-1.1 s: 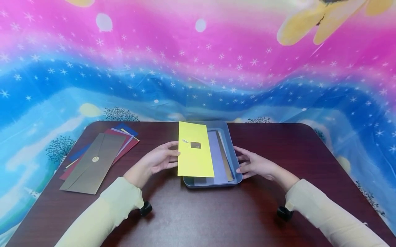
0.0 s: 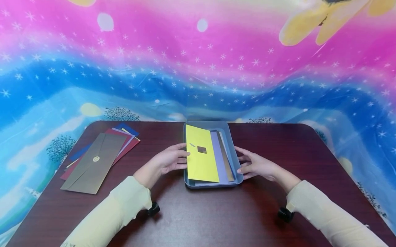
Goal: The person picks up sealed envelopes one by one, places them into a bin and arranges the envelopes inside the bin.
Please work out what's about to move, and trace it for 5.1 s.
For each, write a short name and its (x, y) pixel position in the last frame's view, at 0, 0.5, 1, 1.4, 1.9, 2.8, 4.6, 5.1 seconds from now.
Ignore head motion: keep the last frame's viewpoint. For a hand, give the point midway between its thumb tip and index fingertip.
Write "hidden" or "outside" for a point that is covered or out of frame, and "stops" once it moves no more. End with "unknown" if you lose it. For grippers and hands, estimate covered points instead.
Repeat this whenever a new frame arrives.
yellow envelope with brown seal: (202, 153) (207, 156) (211, 156) stops
left hand: (190, 149) (192, 148) (186, 143) (181, 131) (166, 128) (108, 126) unknown

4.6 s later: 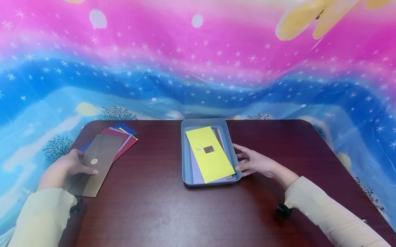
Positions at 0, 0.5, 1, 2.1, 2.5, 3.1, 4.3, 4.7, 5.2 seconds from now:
bronze envelope with round seal: hidden (97, 162) (102, 156) (123, 147) (134, 147) (145, 143) (171, 144) (178, 144) (186, 143)

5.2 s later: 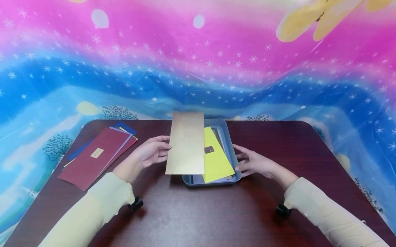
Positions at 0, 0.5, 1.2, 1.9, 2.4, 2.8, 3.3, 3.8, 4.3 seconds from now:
bronze envelope with round seal: (186, 143) (193, 143) (203, 146) (204, 150) stops
left hand: (174, 143) (182, 143) (191, 142) (192, 142) (191, 140) (187, 128) (168, 120) (145, 129) (117, 134)

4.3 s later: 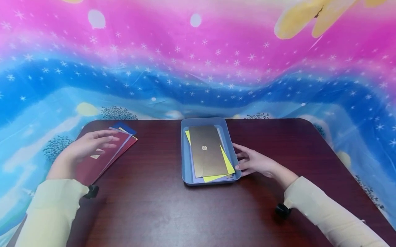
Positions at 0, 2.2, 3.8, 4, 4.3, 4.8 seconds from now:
dark red envelope with gold label: (95, 158) hidden (125, 144) (132, 144) (141, 143) (152, 144)

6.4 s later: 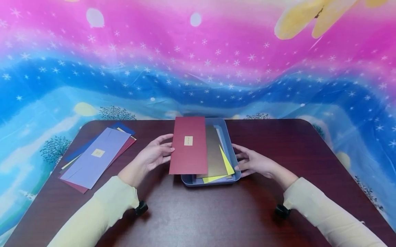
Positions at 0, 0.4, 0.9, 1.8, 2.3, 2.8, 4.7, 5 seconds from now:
dark red envelope with gold label: (189, 145) (194, 143) (200, 146) (206, 151) stops
left hand: (175, 141) (180, 139) (187, 139) (187, 141) (182, 135) (169, 126) unknown

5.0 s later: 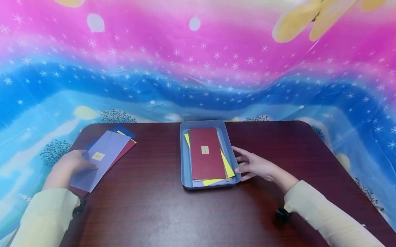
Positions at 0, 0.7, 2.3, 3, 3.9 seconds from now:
lavender envelope with gold seal: (98, 159) (98, 160) (102, 157) (114, 151) (147, 151)
left hand: (92, 159) (92, 163) (86, 146) (100, 146) (137, 148)

